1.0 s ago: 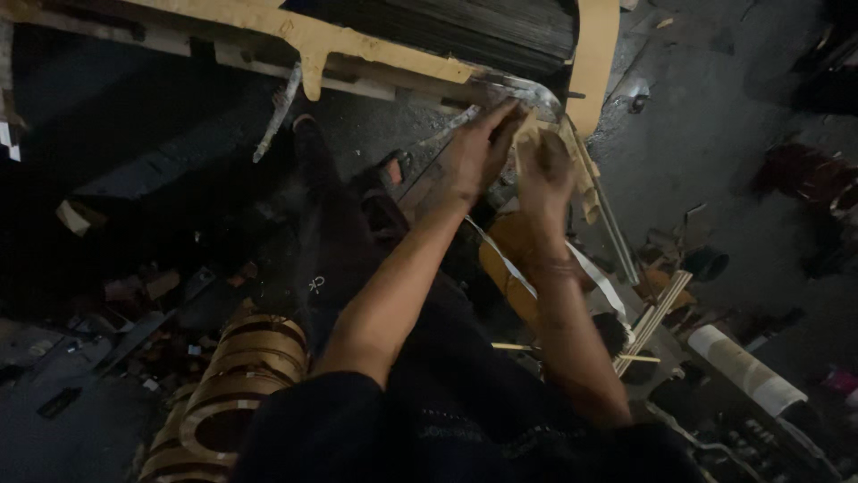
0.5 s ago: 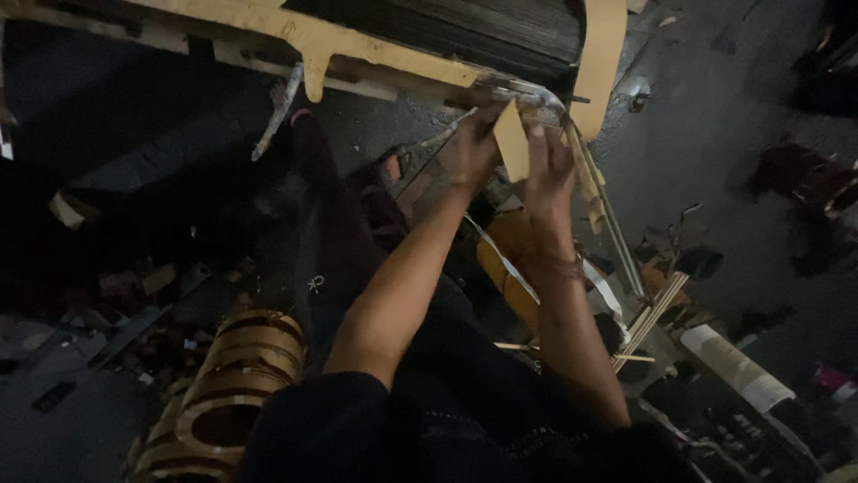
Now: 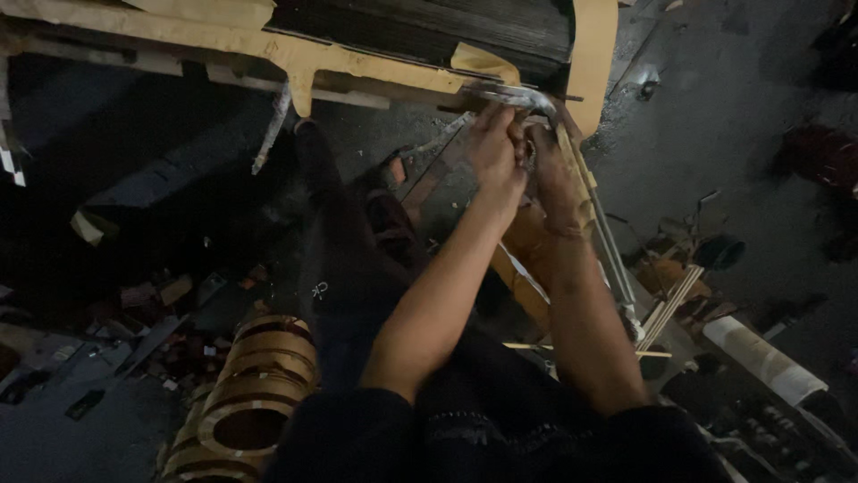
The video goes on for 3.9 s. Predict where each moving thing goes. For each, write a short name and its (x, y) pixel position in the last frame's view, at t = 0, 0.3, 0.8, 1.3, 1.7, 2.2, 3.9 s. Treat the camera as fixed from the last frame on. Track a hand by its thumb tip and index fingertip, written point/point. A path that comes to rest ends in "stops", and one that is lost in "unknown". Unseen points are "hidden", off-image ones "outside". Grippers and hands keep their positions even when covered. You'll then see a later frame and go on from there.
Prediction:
tan paper strip: (485, 63) (505, 78) (535, 127) (502, 130) (500, 110) (525, 120) (540, 133)
left hand: (509, 104)/(513, 99) (507, 104)/(520, 117) (519, 98)/(517, 140) (513, 118)/(515, 101) (486, 102)/(487, 115) (510, 109)/(520, 93) (537, 111)/(541, 106)
right hand: (529, 119)/(526, 96) (528, 128)/(539, 96) (543, 129)/(545, 127) (514, 142)/(519, 136) (516, 94)/(521, 98) (536, 113)/(538, 104) (412, 70)/(465, 14)

